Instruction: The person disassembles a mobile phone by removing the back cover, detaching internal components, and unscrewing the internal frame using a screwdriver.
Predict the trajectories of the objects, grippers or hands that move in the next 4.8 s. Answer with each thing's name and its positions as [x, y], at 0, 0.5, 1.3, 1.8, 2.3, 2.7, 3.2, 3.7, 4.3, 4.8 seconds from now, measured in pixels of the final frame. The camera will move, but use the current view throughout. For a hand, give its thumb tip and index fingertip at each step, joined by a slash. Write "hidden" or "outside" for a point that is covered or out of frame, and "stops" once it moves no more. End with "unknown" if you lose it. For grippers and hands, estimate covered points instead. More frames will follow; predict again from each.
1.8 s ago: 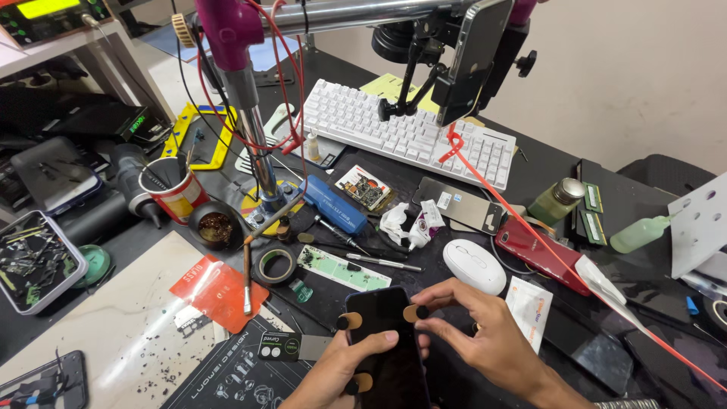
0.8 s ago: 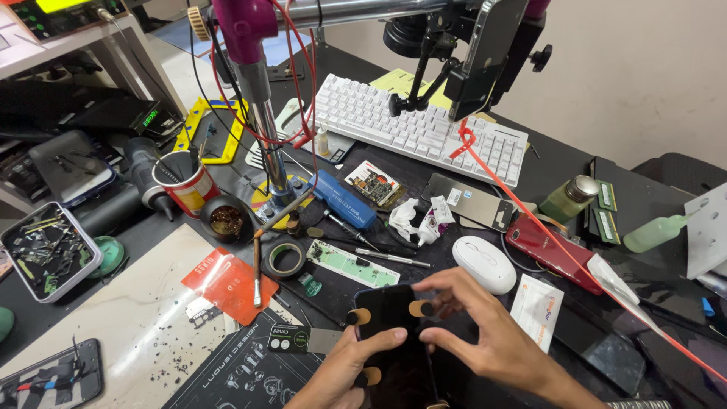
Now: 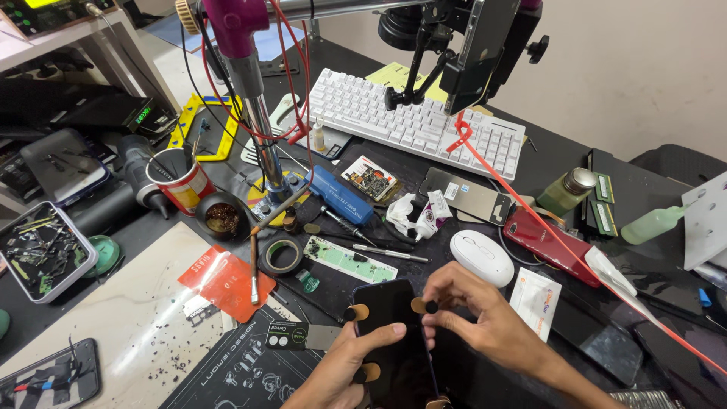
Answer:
tan-padded screw clamp: [424, 306] [421, 312] [419, 308] [415, 304] [421, 312] [421, 310] [384, 279] [390, 282] [398, 285] [398, 284]
tan-padded screw clamp: hidden hidden hidden hidden hidden hidden [490, 318] [446, 303] [420, 324] [416, 326]
left hand: [403, 328]/[413, 314] [406, 338]/[418, 316] [406, 329]/[398, 324] [402, 327]/[388, 323] [413, 335]/[420, 318] [411, 334]/[417, 321] [379, 294]/[382, 293] [391, 317]/[395, 300] stops
right hand: [426, 320]/[426, 304] [431, 320]/[430, 306] [419, 320]/[424, 297] [424, 316]/[412, 301] [420, 322]/[428, 301] [419, 319]/[429, 302] [497, 337]/[497, 308] [459, 317]/[450, 294] [433, 338]/[424, 316] [432, 339]/[422, 319]

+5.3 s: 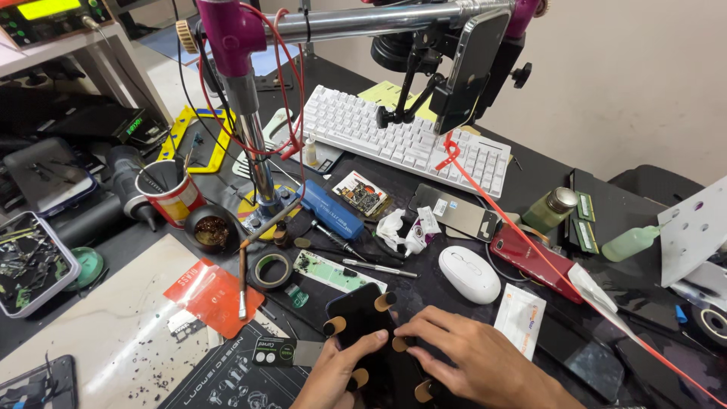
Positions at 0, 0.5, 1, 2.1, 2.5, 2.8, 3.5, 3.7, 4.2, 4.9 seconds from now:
dark smartphone with blue edge: [377, 350] [375, 350] [377, 353] [372, 354] [375, 344] [378, 345] [401, 336] [406, 335] [426, 324] [405, 318]
tan-padded screw clamp: [385, 301] [385, 303] [384, 305] [377, 298] [377, 292] [379, 294] [397, 292] [401, 293] [424, 288] [411, 279]
tan-padded screw clamp: [402, 343] [403, 345] [402, 346] [397, 337] [401, 326] [403, 325] [417, 328] [425, 326] [449, 317] hidden
left hand: [380, 330]/[373, 324] [382, 331]/[377, 322] [380, 332]/[364, 335] [374, 330]/[362, 335] [373, 323]/[370, 311] [376, 328]/[382, 310] [410, 371]/[413, 342] [420, 371]/[417, 332] [355, 317]/[351, 337] [302, 270]/[310, 263]
right hand: [416, 357]/[404, 335] [413, 362]/[402, 334] [410, 359]/[403, 339] [403, 359]/[400, 314] [388, 392]/[391, 311] outside/[393, 300] [408, 401]/[408, 304] [414, 389]/[411, 300] [438, 380]/[428, 289] [438, 367]/[423, 270]

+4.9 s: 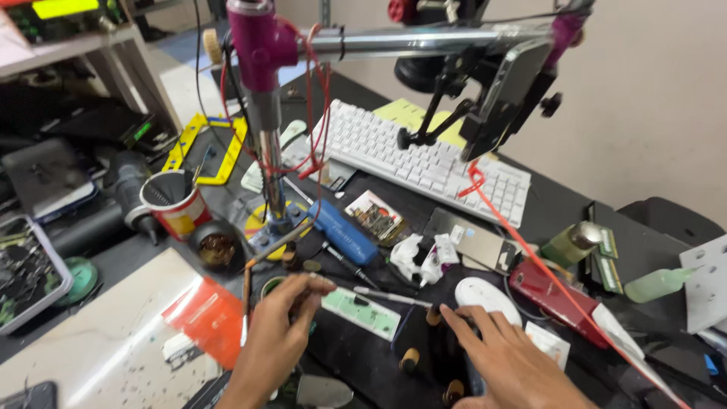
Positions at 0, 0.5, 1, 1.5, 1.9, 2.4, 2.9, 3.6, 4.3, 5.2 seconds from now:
dark smartphone with blue edge: [432, 361] [375, 371] stops
tan-padded screw clamp: [434, 315] hidden hidden hidden hidden hidden hidden [409, 320] stops
roll of black tape: [274, 290] [274, 290] [274, 290] [249, 294] [227, 297] [107, 280] [115, 279] stops
orange plastic card: [207, 319] [207, 319] [207, 319] [207, 319] [207, 319] [207, 319] [209, 343] [206, 333] [243, 269] [343, 256]
left hand: [319, 298]/[327, 290] [220, 260]/[222, 247] [198, 281]/[197, 270] [249, 312]/[261, 302] [128, 306]/[116, 273] outside outside [71, 312]/[56, 271] [86, 312]/[77, 278] [181, 357]/[168, 332]
right hand: outside/[443, 302] [362, 332]/[358, 300] [346, 328]/[339, 293] [287, 324]/[271, 289] [214, 332]/[202, 317] [77, 306]/[58, 285] [143, 349]/[127, 334] [193, 399]/[180, 330] [253, 280]/[245, 263] [353, 271]/[357, 264]

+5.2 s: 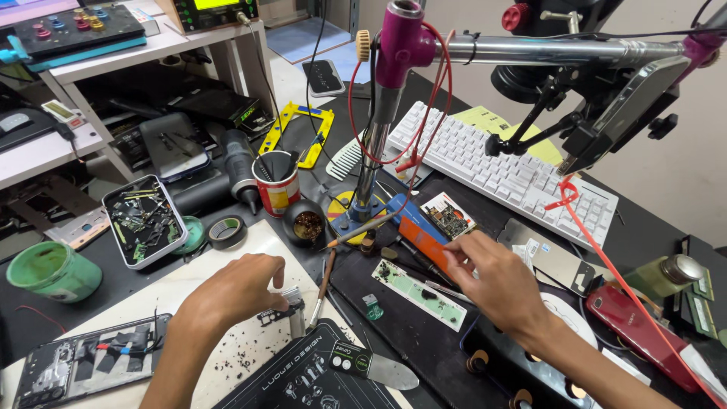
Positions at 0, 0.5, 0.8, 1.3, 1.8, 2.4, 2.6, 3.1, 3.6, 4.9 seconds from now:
silver phone shield plate: [281, 304] [291, 296] [286, 287] [247, 242] [206, 237] [198, 231] [200, 232] [202, 236] hidden hidden
left hand: [283, 309]/[273, 286] [284, 310]/[282, 275] [269, 281]/[277, 261] [230, 239]/[234, 236] [196, 242]/[191, 234] [188, 239]/[180, 230] [187, 241]/[181, 232] [189, 239]/[184, 230] [193, 244]/[188, 235] [196, 248]/[193, 238]
right hand: [448, 260]/[451, 254] [430, 269]/[439, 240] [394, 309]/[393, 282] [356, 349]/[352, 325] outside outside/[203, 381] outside/[195, 407] [243, 395]/[208, 318] outside/[218, 337] outside/[233, 366]

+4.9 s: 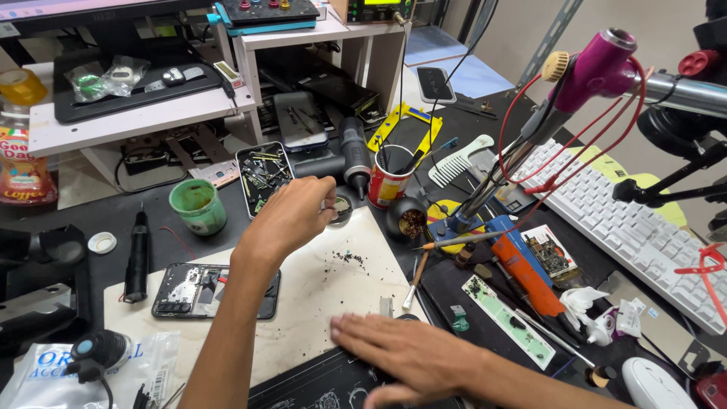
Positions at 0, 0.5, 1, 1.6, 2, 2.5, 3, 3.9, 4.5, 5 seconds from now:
silver phone shield plate: hidden hidden hidden hidden hidden hidden [339, 209] [372, 239] hidden hidden
small metal razor blade: [386, 307] [386, 307] [386, 307] [386, 307] [386, 307] [386, 307] [392, 311] [444, 327] [451, 348] [458, 366]
flat metal pry tool with black label: [459, 376] [459, 376] [459, 376] [459, 376] [459, 376] [459, 376] [459, 376] [459, 376] [464, 379] [464, 402]
left hand: [328, 213]/[327, 203] [330, 211]/[326, 202] [335, 214]/[330, 203] [330, 210]/[322, 197] [333, 212]/[326, 201] [335, 215]/[330, 204] [345, 220]/[339, 207] [363, 241]/[368, 234] [353, 266]/[358, 262] [330, 310]/[347, 289]
right hand: [365, 407]/[338, 328] [344, 369]/[326, 290] [342, 379]/[317, 304] [358, 379]/[335, 309] [351, 406]/[317, 372] outside/[341, 352] [392, 329]/[399, 303] [460, 341]/[443, 325] [470, 373]/[466, 357] [476, 389]/[467, 369]

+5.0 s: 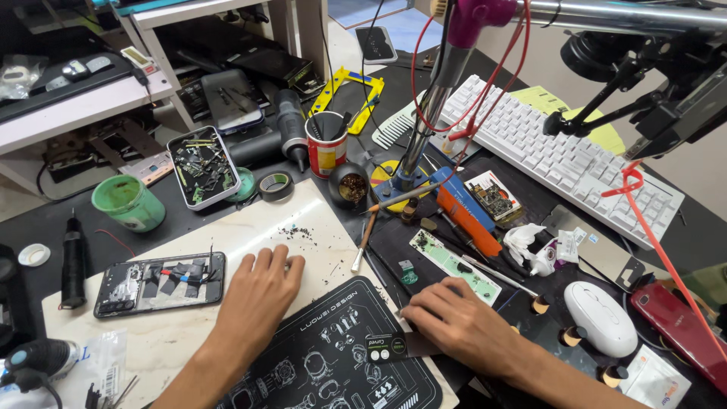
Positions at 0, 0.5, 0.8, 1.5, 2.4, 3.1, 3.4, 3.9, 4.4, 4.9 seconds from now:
small metal razor blade: [401, 314] [401, 306] [399, 302] [388, 283] [360, 263] [326, 262] [370, 280] [339, 263] [317, 272] [299, 253]
small wooden-handled brush: [365, 242] [365, 242] [365, 242] [365, 242] [365, 242] [351, 228] [354, 239] [354, 239] [339, 228] [358, 219]
left hand: [272, 285]/[286, 262] [264, 302]/[273, 269] [266, 302]/[276, 268] [332, 323]/[352, 286] [350, 332]/[361, 295] [349, 332]/[361, 295] [346, 333]/[359, 297] [350, 338]/[358, 308] stops
right hand: [417, 331]/[407, 314] [421, 329]/[406, 310] [419, 327]/[402, 306] [408, 311]/[390, 290] [388, 281]/[369, 266] [349, 269]/[330, 259] [388, 283]/[376, 274] [362, 265]/[349, 258] [332, 263]/[322, 264] [313, 252]/[305, 246]

